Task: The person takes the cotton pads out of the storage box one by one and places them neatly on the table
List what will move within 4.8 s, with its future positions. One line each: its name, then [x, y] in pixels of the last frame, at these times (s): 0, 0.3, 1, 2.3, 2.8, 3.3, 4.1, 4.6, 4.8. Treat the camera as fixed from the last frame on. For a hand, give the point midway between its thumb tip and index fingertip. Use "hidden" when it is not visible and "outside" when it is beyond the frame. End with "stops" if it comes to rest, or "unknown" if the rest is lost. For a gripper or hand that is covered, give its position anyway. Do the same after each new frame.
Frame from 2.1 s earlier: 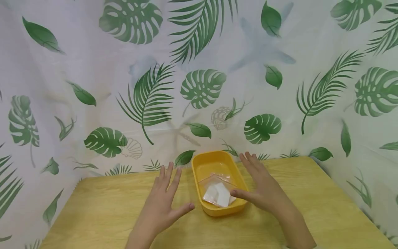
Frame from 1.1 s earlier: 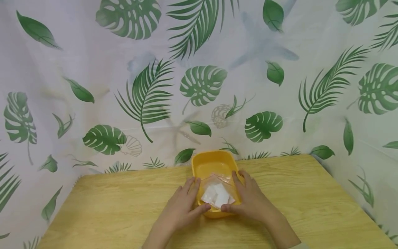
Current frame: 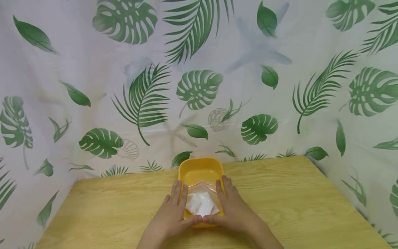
yellow plastic storage box: [201, 191] [197, 193] [183, 194] hidden [179, 199] stops
cotton pad in clear zip bag: [205, 201] [205, 201] [205, 201] [205, 201] [205, 201] [160, 213] [161, 215] [157, 220] [159, 221]
left hand: [200, 193] [196, 195] [184, 198] unknown
right hand: [216, 192] [211, 194] [197, 195] [191, 182] [194, 181] [193, 178] [193, 179] [180, 186] [179, 190]

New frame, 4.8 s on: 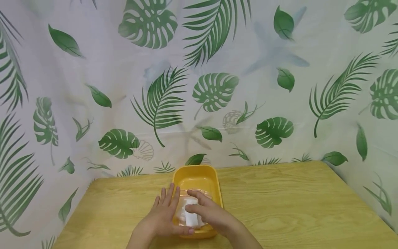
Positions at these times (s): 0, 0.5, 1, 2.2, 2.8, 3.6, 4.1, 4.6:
cotton pad in clear zip bag: [192, 211] [189, 210] [190, 212] [212, 194] [223, 190] [229, 189] [233, 191] [236, 198]
right hand: [194, 191] [195, 190] [193, 198] [225, 175] [234, 170] [241, 169] [244, 172] [243, 177]

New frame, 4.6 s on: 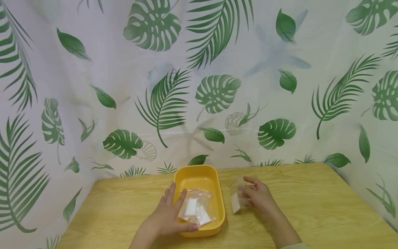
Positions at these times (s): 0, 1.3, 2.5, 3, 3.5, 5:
right hand: [245, 178] [246, 186] [230, 179] [216, 179] [204, 181] [200, 183]

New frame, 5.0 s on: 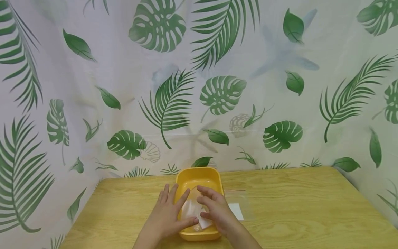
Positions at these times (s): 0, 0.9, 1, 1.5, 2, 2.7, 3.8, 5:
cotton pad in clear zip bag: [193, 205] [197, 202] [198, 202] [202, 197] [220, 195] [231, 192] [244, 191] [254, 198]
right hand: [204, 185] [208, 181] [209, 181] [213, 177] [230, 175] [242, 171] [255, 170] [260, 177]

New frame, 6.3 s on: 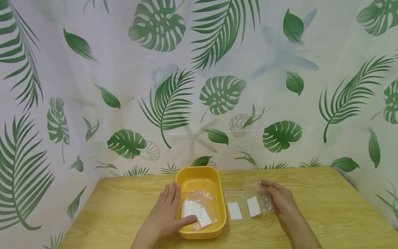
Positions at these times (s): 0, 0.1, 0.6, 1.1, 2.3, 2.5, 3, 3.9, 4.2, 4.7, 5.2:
right hand: [262, 180] [263, 181] [265, 181] [265, 182] [264, 177] [261, 175] [248, 175] [219, 169] [214, 173] [212, 173] [211, 176]

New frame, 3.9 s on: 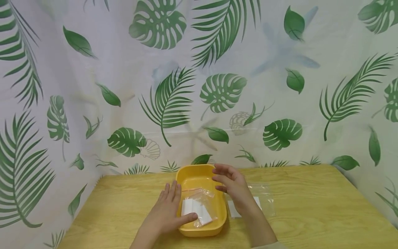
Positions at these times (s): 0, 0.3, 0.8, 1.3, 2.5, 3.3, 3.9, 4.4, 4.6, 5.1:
cotton pad in clear zip bag: [192, 203] [192, 203] [192, 203] [192, 203] [192, 203] [191, 202] [192, 197] [198, 188] [206, 187] [238, 188]
right hand: [219, 168] [215, 171] [213, 171] [211, 174] [211, 177] [203, 181] [201, 182] [210, 175] [221, 176] [247, 172]

